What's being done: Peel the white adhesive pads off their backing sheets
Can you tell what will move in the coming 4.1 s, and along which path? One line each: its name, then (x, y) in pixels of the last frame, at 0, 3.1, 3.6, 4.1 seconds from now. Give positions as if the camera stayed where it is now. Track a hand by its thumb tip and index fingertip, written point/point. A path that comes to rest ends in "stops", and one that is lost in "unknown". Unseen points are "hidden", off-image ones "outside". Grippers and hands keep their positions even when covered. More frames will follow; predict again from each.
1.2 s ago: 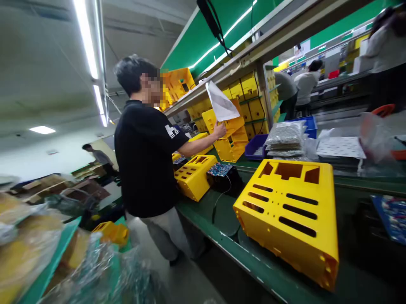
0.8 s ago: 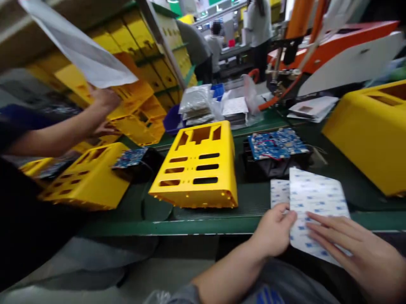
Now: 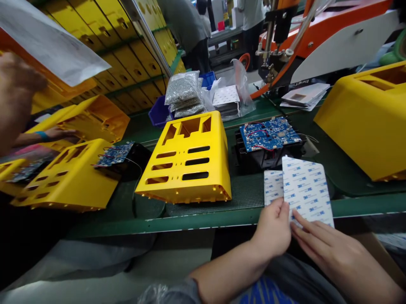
white adhesive sheet with blue print: (308, 196) hidden outside outside
white adhesive sheet with blue print: (273, 186) (294, 199) (318, 200) (311, 191)
left hand: (292, 203)/(300, 198) (272, 207)/(264, 200) (292, 201)/(287, 202) (297, 204)/(300, 198)

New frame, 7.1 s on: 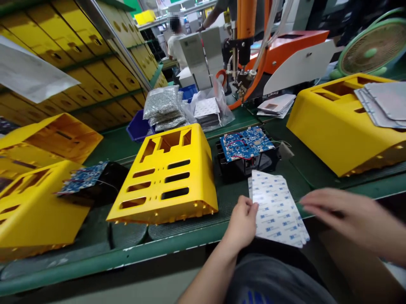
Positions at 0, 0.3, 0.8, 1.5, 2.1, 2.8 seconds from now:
white adhesive sheet with blue print: (277, 208) (282, 200) (282, 199) (287, 198) (297, 199) (294, 198)
left hand: (256, 205)/(254, 209) (272, 209)/(273, 205) (276, 212)/(279, 202) (282, 212)/(283, 201) (291, 218)/(295, 206) (288, 219)/(295, 210)
right hand: (315, 214)/(304, 206) (287, 238)/(274, 229) (287, 241)/(275, 231) (297, 225)/(293, 222) (291, 240)/(299, 224) (287, 235)/(295, 232)

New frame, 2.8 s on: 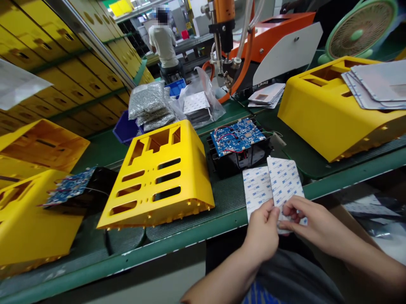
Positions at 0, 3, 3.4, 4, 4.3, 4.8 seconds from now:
white adhesive sheet with blue print: (286, 187) (330, 190) (341, 148) (359, 82) stops
white adhesive sheet with blue print: (257, 187) (257, 187) (257, 187) (273, 195) (274, 192) (281, 191)
left hand: (281, 208)/(288, 199) (293, 199)/(290, 208) (259, 203)/(247, 196) (255, 198)/(253, 200) (272, 210)/(270, 202) (279, 214)/(279, 201)
right hand: (281, 223)/(289, 220) (355, 216)/(333, 203) unknown

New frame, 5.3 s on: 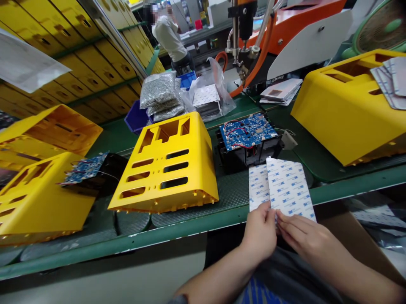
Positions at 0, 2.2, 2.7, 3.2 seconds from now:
white adhesive sheet with blue print: (289, 191) hidden outside outside
white adhesive sheet with blue print: (258, 186) (258, 186) (268, 190) (297, 203)
left hand: (279, 211)/(282, 202) (258, 198)/(249, 193) (245, 189)/(242, 195) (284, 210)/(283, 207)

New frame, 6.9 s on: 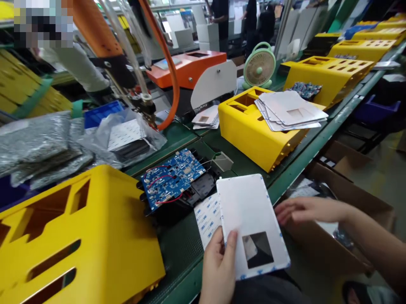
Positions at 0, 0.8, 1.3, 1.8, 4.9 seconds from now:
white adhesive sheet with blue print: (252, 225) (252, 129) (252, 129) (252, 129) hidden
white adhesive sheet with blue print: (208, 218) (232, 241) (238, 224) (239, 222) hidden
left hand: (237, 231)/(237, 227) (216, 254)/(209, 256) (230, 267)/(231, 238) (229, 257)/(236, 243) unknown

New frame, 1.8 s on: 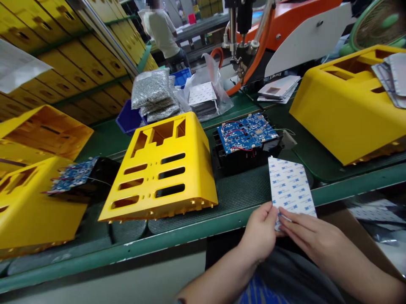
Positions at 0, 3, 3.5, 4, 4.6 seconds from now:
stack of white panels with windows: (391, 82) (391, 82) (378, 121) (268, 169) (277, 166)

